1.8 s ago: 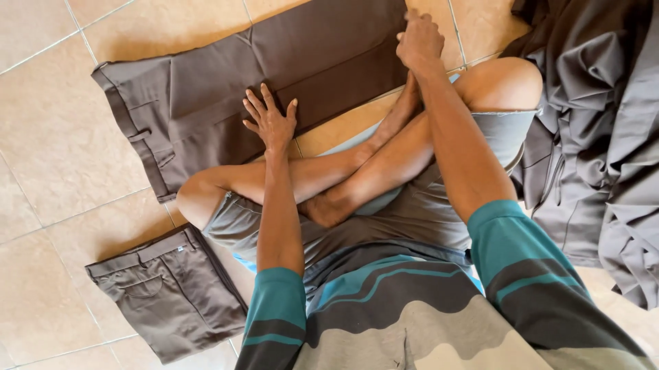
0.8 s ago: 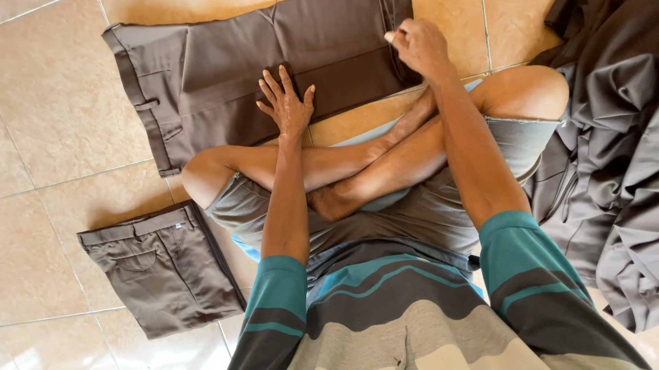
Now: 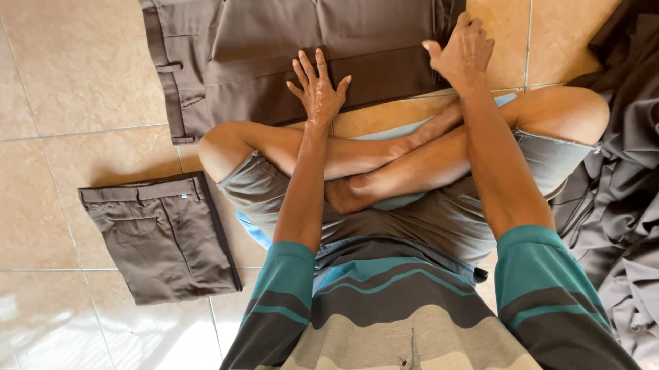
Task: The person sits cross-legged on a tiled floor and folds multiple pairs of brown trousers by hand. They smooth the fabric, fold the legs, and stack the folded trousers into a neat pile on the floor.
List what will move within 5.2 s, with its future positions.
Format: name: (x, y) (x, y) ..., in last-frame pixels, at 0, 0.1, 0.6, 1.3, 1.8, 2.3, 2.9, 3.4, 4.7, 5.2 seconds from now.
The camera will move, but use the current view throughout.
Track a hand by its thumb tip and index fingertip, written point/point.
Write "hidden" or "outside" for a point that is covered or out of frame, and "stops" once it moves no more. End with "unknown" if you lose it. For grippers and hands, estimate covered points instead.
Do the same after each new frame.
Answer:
brown trousers: (304, 51) (302, 53) (293, 58) (295, 58) (290, 56) (308, 54) (289, 58) (331, 49) (389, 30) (311, 49)
left hand: (350, 74)/(316, 50) (350, 75)/(317, 50) (416, 65)/(408, 65) (382, 71)/(376, 71) (361, 77)/(351, 65) (384, 80)/(382, 72) (293, 105)/(292, 98) (334, 73)/(322, 71) (390, 77)/(391, 71) (364, 90)/(368, 86)
right hand: (426, 42)/(465, 18) (437, 44)/(465, 17) (421, 52)/(415, 34) (442, 44)/(444, 46) (445, 23)/(462, 45) (477, 26)/(485, 25) (421, 39)/(442, 39) (478, 29)/(493, 23) outside (343, 37)/(348, 41)

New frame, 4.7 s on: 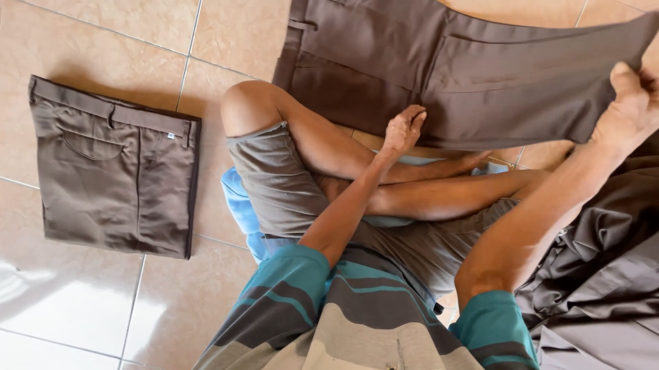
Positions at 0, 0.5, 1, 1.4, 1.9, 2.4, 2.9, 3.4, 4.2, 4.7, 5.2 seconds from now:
brown trousers: (443, 74) (367, 57) (386, 67) (391, 70) (394, 71) (391, 65) (387, 59) (385, 67) (426, 58) (431, 49) (430, 52)
left hand: (422, 113)/(422, 108) (392, 114)/(394, 112) (405, 133)/(401, 132) (338, 64)/(313, 56) (347, 47)/(332, 34) unknown
right hand: (613, 68)/(630, 76) (412, 61)/(411, 67) (443, 100)/(456, 99) (401, 89)/(432, 70) (408, 86)/(436, 70) (448, 90)/(450, 85) (413, 96)/(406, 118) (426, 101)/(432, 116) (485, 88)/(523, 74) (399, 121)/(412, 92) (399, 118)/(413, 94)

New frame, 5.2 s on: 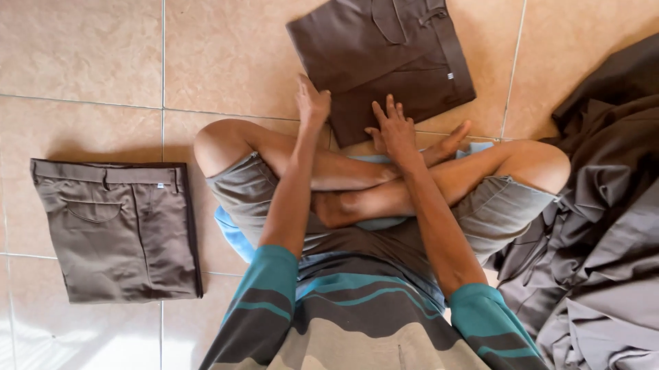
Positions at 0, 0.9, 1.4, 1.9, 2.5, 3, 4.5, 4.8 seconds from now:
brown trousers: (383, 62) (351, 71) (353, 79) (349, 83) (352, 82) (353, 87) stops
left hand: (324, 94)/(297, 76) (294, 92)/(272, 67) (298, 90)/(283, 60) (303, 89)/(277, 59) (297, 89)/(279, 69) (294, 88)/(278, 86) (319, 96)/(278, 76) (313, 89)/(274, 79)
right hand: (368, 130)/(376, 105) (411, 103)/(420, 105) (395, 99)/(415, 87) (384, 92)/(421, 70) (403, 88)/(429, 74) (406, 91)/(422, 93) (386, 93)/(435, 79) (386, 89)/(436, 73)

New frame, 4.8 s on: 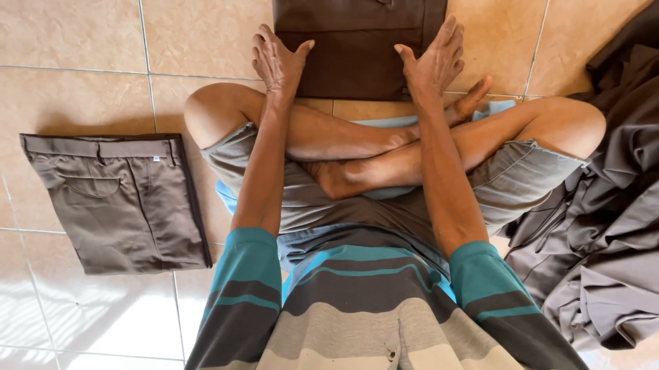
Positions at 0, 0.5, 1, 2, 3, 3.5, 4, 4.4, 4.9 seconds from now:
brown trousers: (358, 41) (361, 34) (360, 33) (278, 5) (75, 222) (139, 206) (133, 181) stops
left hand: (312, 42)/(266, 31) (296, 28)/(276, 38) (300, 34)/(277, 33) (173, 52)/(154, 72) (17, 345)/(42, 362) (152, 262)/(152, 272) (138, 206)/(106, 237) (226, 71)/(149, 48) (562, 65)/outside
right hand: (395, 39)/(456, 17) (409, 36)/(439, 35) (413, 29)/(440, 27) outside outside (156, 177)/(123, 158) (156, 118)/(132, 80) (339, 24)/outside (607, 103)/outside

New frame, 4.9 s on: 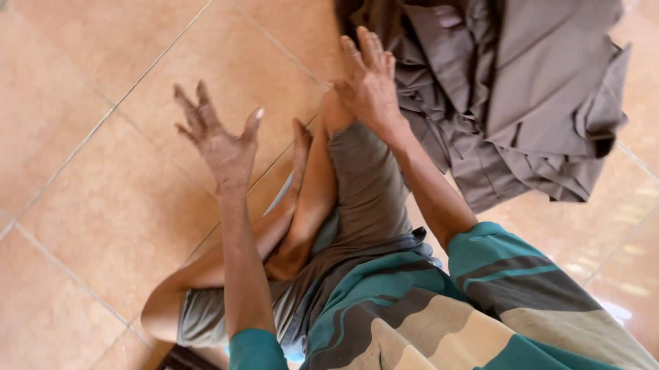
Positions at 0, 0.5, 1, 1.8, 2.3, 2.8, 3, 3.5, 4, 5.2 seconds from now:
brown trousers: (546, 72) (546, 72) (532, 92) (515, 94) (431, 48) (238, 104) (186, 154) (193, 170) (171, 193) (173, 207)
left hand: (262, 109)/(198, 85) (461, 63)/outside (495, 120)/(499, 75) (440, 93)/(457, 70) (332, 67)/(340, 51) (120, 189)/(107, 203) (122, 253)/(109, 256) (191, 229)/(162, 231) (245, 208)/(212, 197) (213, 222)/(207, 213)
right hand: (327, 82)/(347, 41) (481, 109)/(567, 75) (502, 130)/(525, 101) (423, 146)/(449, 123) (419, 77)/(416, 69) (226, 86)/(234, 92) (197, 175)/(177, 160) (237, 179)/(223, 149) (213, 175)/(199, 161) (210, 217)/(197, 188)

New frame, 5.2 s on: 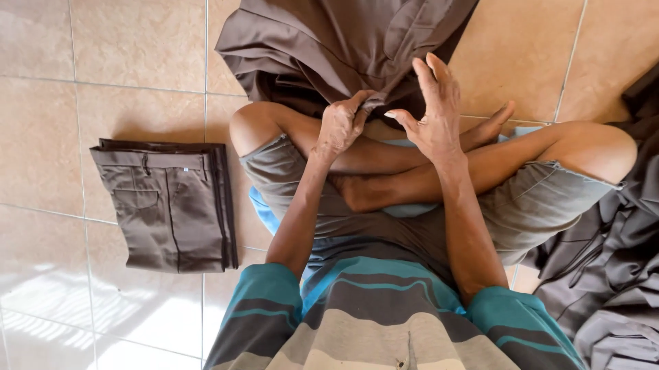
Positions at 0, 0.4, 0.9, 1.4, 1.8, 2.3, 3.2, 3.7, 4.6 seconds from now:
brown trousers: (340, 49) (336, 59) (326, 59) (366, 52) (361, 54) (355, 58) (342, 47) (396, 62) (374, 71)
left hand: (369, 106)/(374, 94) (300, 63)/(308, 63) (307, 33)/(308, 42) (401, 84)/(409, 68) (394, 95)/(407, 76) (400, 100)/(400, 86) outside/(296, 5) (218, 56)/(220, 60) (193, 75)/(203, 75)
right hand: (390, 107)/(413, 72) (428, 95)/(444, 96) (414, 108)/(427, 110) (417, 112)/(431, 75) (417, 102)/(432, 85) (414, 95)/(435, 81) (420, 85)/(416, 83) (428, 104)/(433, 79) (441, 103)/(439, 88)

